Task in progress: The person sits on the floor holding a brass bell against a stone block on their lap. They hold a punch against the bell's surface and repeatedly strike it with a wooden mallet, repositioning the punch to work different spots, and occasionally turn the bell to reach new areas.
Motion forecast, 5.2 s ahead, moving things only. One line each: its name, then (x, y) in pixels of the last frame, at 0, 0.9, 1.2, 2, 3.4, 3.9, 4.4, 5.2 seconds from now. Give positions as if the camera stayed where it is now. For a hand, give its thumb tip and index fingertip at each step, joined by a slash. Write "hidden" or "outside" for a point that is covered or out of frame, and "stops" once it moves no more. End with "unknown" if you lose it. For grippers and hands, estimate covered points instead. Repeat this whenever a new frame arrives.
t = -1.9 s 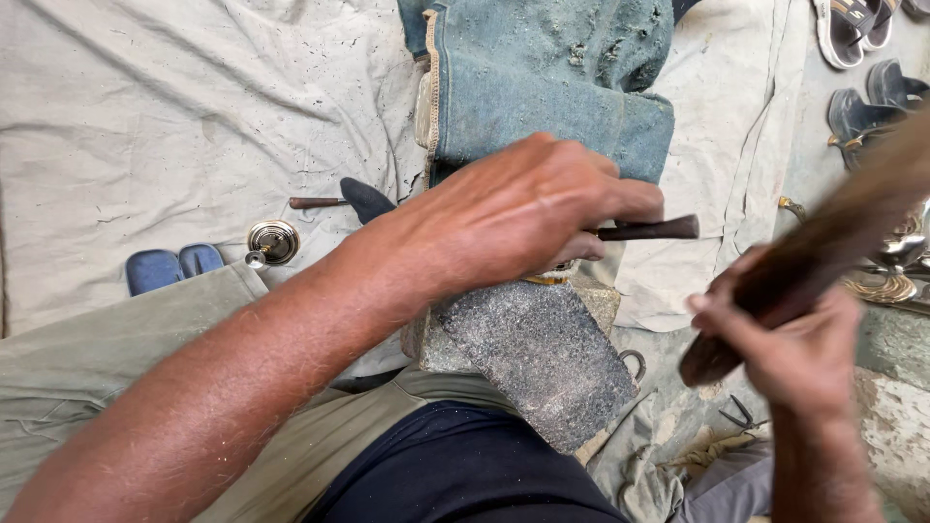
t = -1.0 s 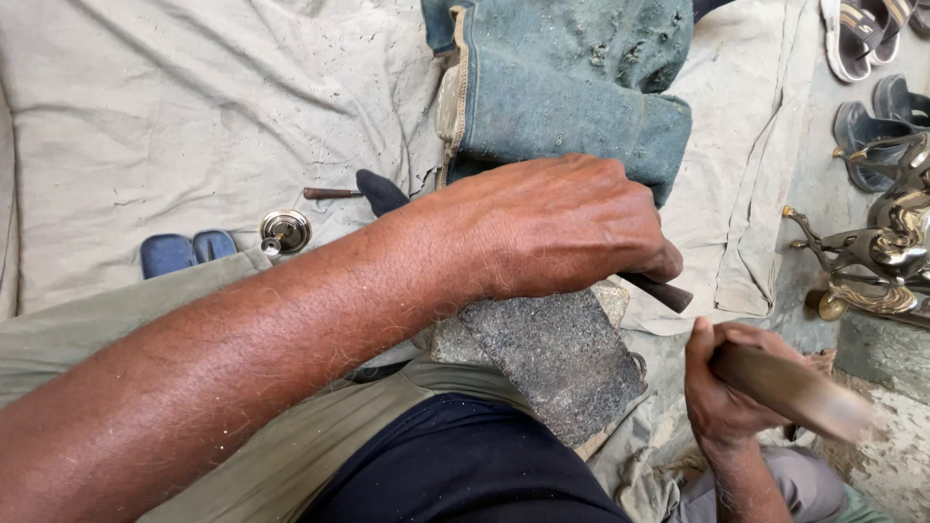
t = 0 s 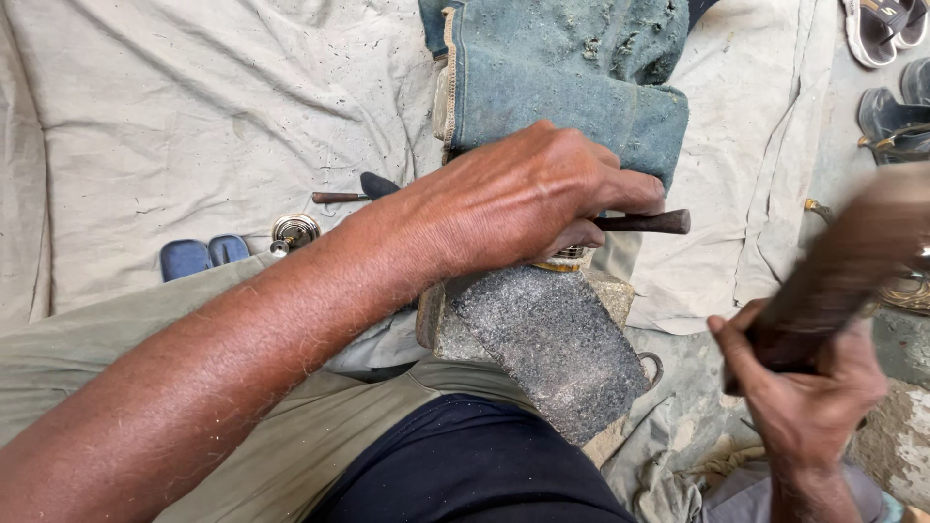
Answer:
dark steel punch: (634, 222) (538, 164) (598, 190) (640, 238) (664, 295) (643, 228) (645, 268) (555, 126)
wooden mallet stick: (831, 279) (760, 63) (917, 248) (752, 288) (702, 350) (751, 296) (819, 368) (768, 226)
left hand: (597, 241)/(644, 201) (554, 210)/(539, 161) (585, 230)/(591, 167) (605, 226)/(645, 216) (666, 284)/(643, 287) (608, 260)/(662, 210) (625, 252)/(652, 251) (567, 181)/(561, 132)
right hand: (720, 325)/(762, 301) (738, 155)/(755, 82) (802, 188)/(810, 174) (699, 343)/(724, 340) (669, 341)/(695, 337) (673, 338)/(696, 321) (695, 338)/(722, 338) (702, 288)/(722, 241)

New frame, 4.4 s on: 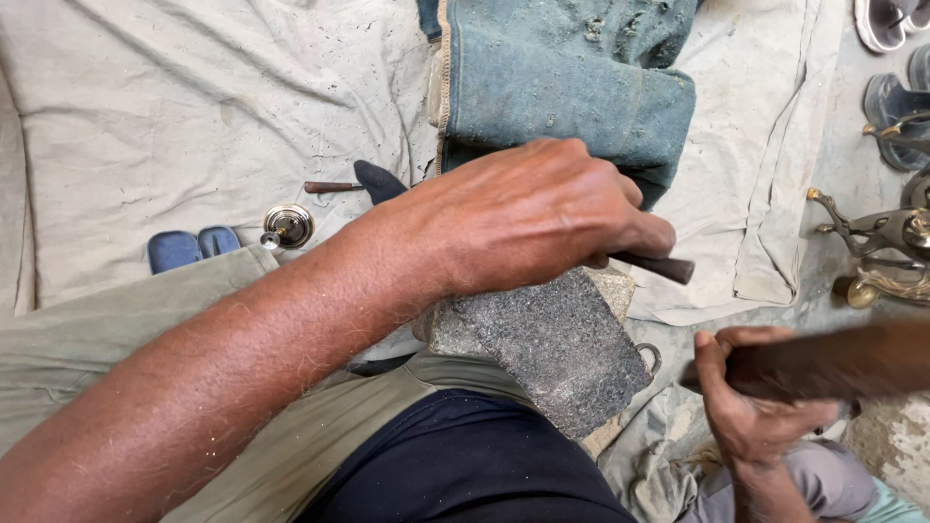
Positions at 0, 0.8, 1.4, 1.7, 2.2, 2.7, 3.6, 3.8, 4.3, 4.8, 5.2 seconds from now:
dark steel punch: (645, 261) (552, 112) (630, 123) (664, 155) (672, 206) (673, 191) (674, 197) (666, 179) (636, 128) (568, 119) (601, 91)
wooden mallet stick: (821, 363) (772, 217) (822, 185) (840, 261) (766, 276) (812, 299) (819, 299) (832, 238) (772, 72) (734, 4) (897, 38)
left hand: (624, 245)/(652, 244) (564, 170)/(559, 119) (616, 187)/(632, 127) (630, 206)/(670, 133) (629, 176)/(677, 183) (636, 181)/(705, 158) (640, 178)/(699, 173) (627, 183)/(687, 158) (617, 177)/(644, 113) (581, 169)/(568, 121) (597, 151)/(598, 86)
right hand: (695, 332)/(723, 332) (703, 281)/(724, 233) (695, 278)/(730, 233) (743, 280)/(775, 246) (696, 307)/(709, 305) (700, 313)/(732, 302) (690, 305)/(710, 297) (712, 289)/(730, 282) (766, 201)/(784, 116) (757, 102)/(750, 7) (764, 136)/(803, 103)

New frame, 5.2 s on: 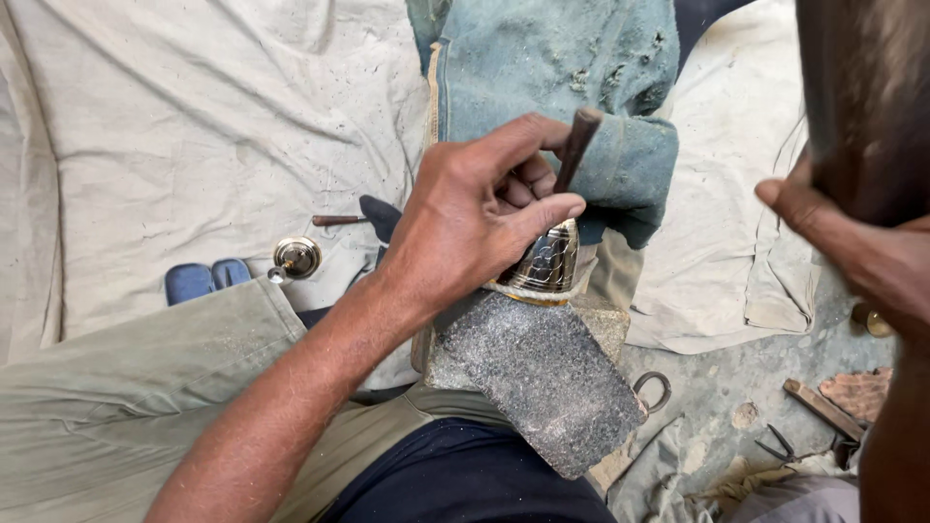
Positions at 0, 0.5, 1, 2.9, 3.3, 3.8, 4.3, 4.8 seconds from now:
dark steel punch: (573, 155) (612, 165) (547, 149) (499, 170) (556, 162) (574, 172) (634, 182) (631, 205)
wooden mallet stick: (865, 102) (788, 159) (715, 52) (654, 28) (638, 94) (691, 115) (772, 250) (848, 297)
left hand: (572, 210)/(570, 151) (592, 216)/(619, 146) (560, 199)/(554, 141) (545, 194)/(505, 198) (574, 207)/(557, 168) (587, 215)/(572, 168) (604, 231)/(649, 162) (595, 242)/(650, 181)
right hand: (742, 190)/(779, 158) (762, 255)/(797, 219) (758, 133)/(791, 53) (778, 107)/(722, 78) (794, 108)/(776, 72) (776, 184)/(807, 110) (696, 311)/(711, 303) (734, 303)/(758, 297)

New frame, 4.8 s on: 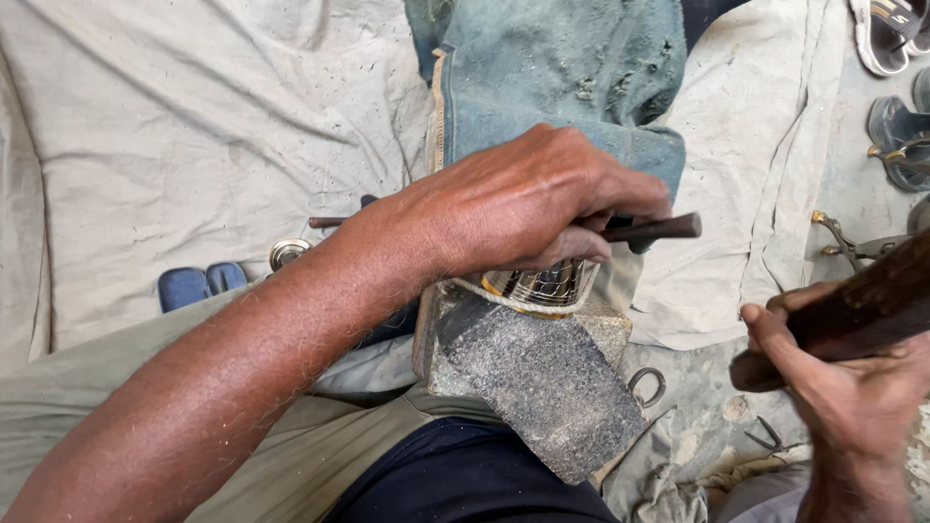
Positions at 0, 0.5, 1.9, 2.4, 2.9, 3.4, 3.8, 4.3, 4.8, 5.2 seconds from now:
dark steel punch: (642, 231) (626, 216) (626, 238) (628, 252) (683, 306) (529, 216) (528, 216) (490, 216) (542, 246) (491, 254)
wooden mallet stick: (850, 317) (828, 332) (834, 297) (782, 292) (791, 348) (828, 282) (836, 139) (855, 133) (718, 192) (631, 313)
left hand: (604, 266)/(661, 208) (598, 268)/(628, 204) (601, 280)/(642, 215) (605, 290)/(643, 236) (649, 298)/(710, 291) (551, 258)/(539, 221) (547, 259)/(532, 205) (531, 248)/(499, 236) (560, 271)/(535, 227) (521, 284)/(503, 254)
right hand: (737, 319)/(761, 313) (777, 317)/(798, 300) (731, 358)/(756, 343) (740, 367)/(767, 352) (684, 364)/(694, 363) (728, 355)/(761, 310) (772, 199)/(777, 187) (706, 171)/(690, 107) (771, 238)/(769, 166) (627, 348)/(641, 322)

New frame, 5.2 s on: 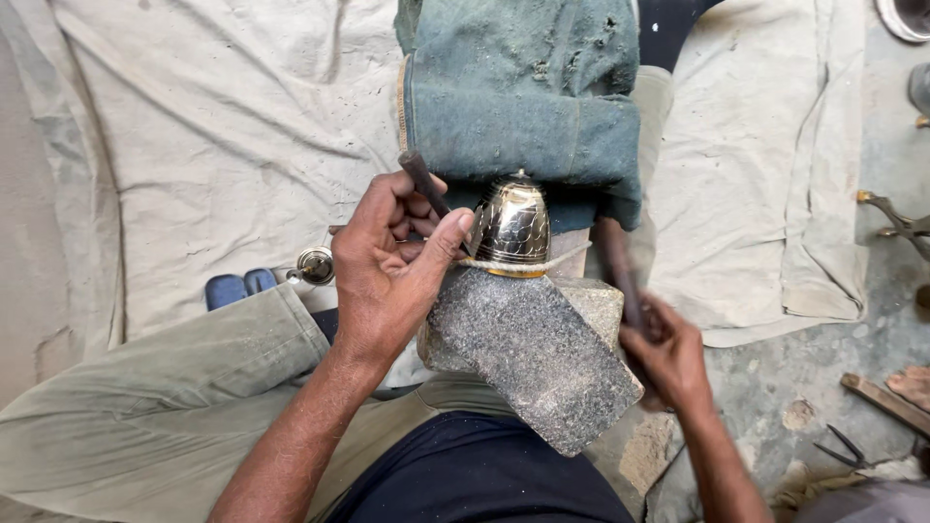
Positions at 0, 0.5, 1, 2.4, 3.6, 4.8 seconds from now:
dark steel punch: (432, 192) (440, 225) (451, 240) hidden (450, 227) (475, 228)
wooden mallet stick: (622, 279) (626, 407) stops
folded worn denim cloth: (520, 94) (520, 94) (520, 94) (520, 94) (511, 67) (515, 73)
left hand: (462, 218)/(444, 192) (545, 294)/(483, 230) (496, 259)/(468, 213) (511, 305)/(506, 287) (507, 265)/(468, 189) (541, 254)/(484, 189)
right hand: (628, 320)/(642, 294) (550, 246)/(558, 224) (543, 243)/(548, 220) (510, 251)/(556, 188) (559, 192)/(545, 89) (490, 29)/outside

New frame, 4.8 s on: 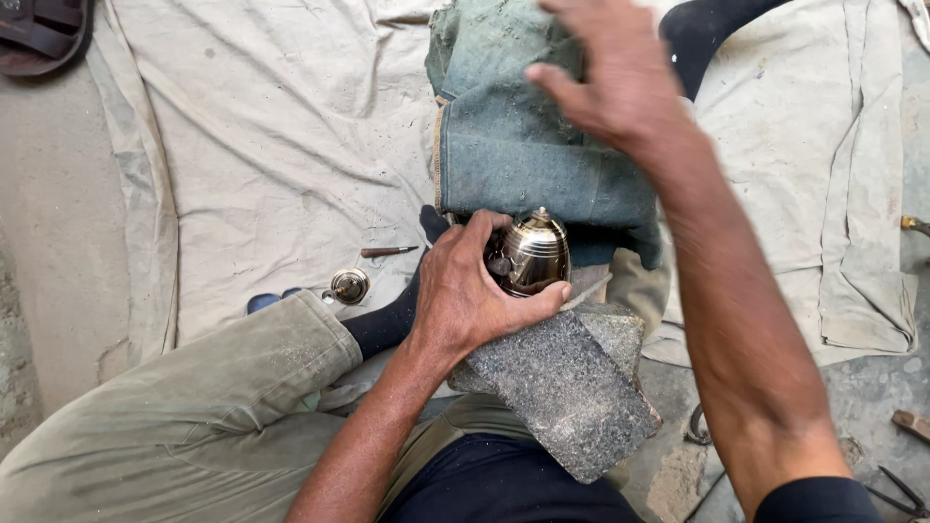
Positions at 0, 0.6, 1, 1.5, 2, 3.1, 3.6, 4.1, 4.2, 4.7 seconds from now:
dark steel punch: (498, 266) (459, 272) (480, 292) (430, 216) hidden hidden (433, 229) (540, 266) (545, 214) (625, 193)
wooden mallet stick: (647, 440) (647, 440) (647, 440) (647, 440) (647, 440) hidden hidden hidden hidden (729, 290)
engraved brass bell: (533, 254) (534, 262) (534, 262) (534, 262) (534, 262) (535, 266) (535, 269) (553, 271) stops
left hand: (560, 292)/(508, 230) (503, 281)/(465, 234) (511, 338)/(502, 260) (475, 224)/(472, 167) (474, 222)/(473, 172) (497, 209)/(531, 178) (447, 236)/(467, 211) (528, 282)/(537, 244) (554, 253)/(559, 217) (605, 233)/(632, 177)
right hand: (514, 89)/outside (627, 130)/(650, 72) (634, 355)/(643, 320) (609, 244)/(656, 189) (606, 236)/(654, 188) (530, 296)/(542, 202) (554, 284)/(585, 203) (597, 386)/(629, 324) (593, 395)/(632, 329) (659, 349)/(692, 315)

